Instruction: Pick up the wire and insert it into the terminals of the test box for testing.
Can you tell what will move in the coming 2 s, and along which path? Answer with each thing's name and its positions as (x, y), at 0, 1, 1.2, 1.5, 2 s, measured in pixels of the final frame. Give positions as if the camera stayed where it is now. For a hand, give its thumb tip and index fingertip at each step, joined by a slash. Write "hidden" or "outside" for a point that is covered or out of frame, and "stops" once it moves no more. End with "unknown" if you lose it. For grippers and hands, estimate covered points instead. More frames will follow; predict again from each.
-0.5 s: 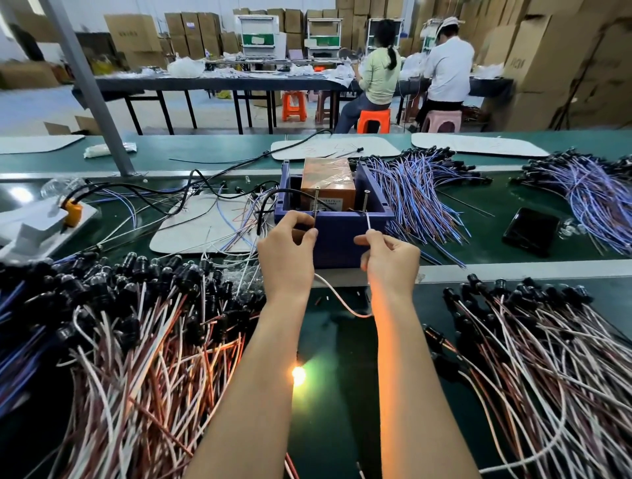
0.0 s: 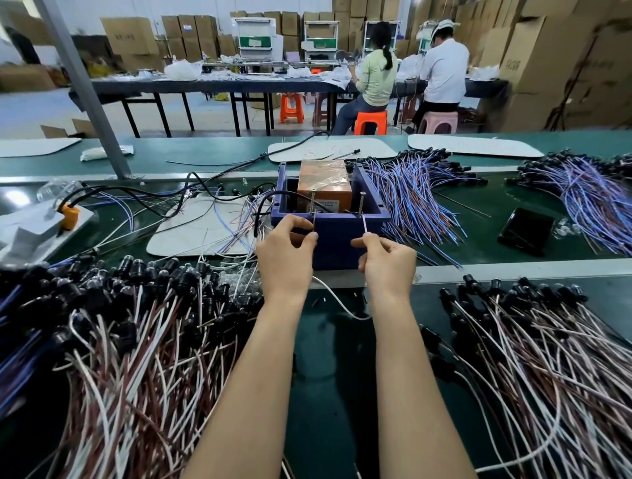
white and brown wire with bulb socket: (346, 309) (585, 248) outside (426, 275) (586, 431)
left hand: (312, 231)/(313, 227) (556, 315)/(531, 220) (498, 284)/(523, 283) (491, 125)/(558, 142) outside
right hand: (367, 235)/(352, 242) outside/(615, 133) outside outside/(515, 309) (517, 320)/(498, 290)

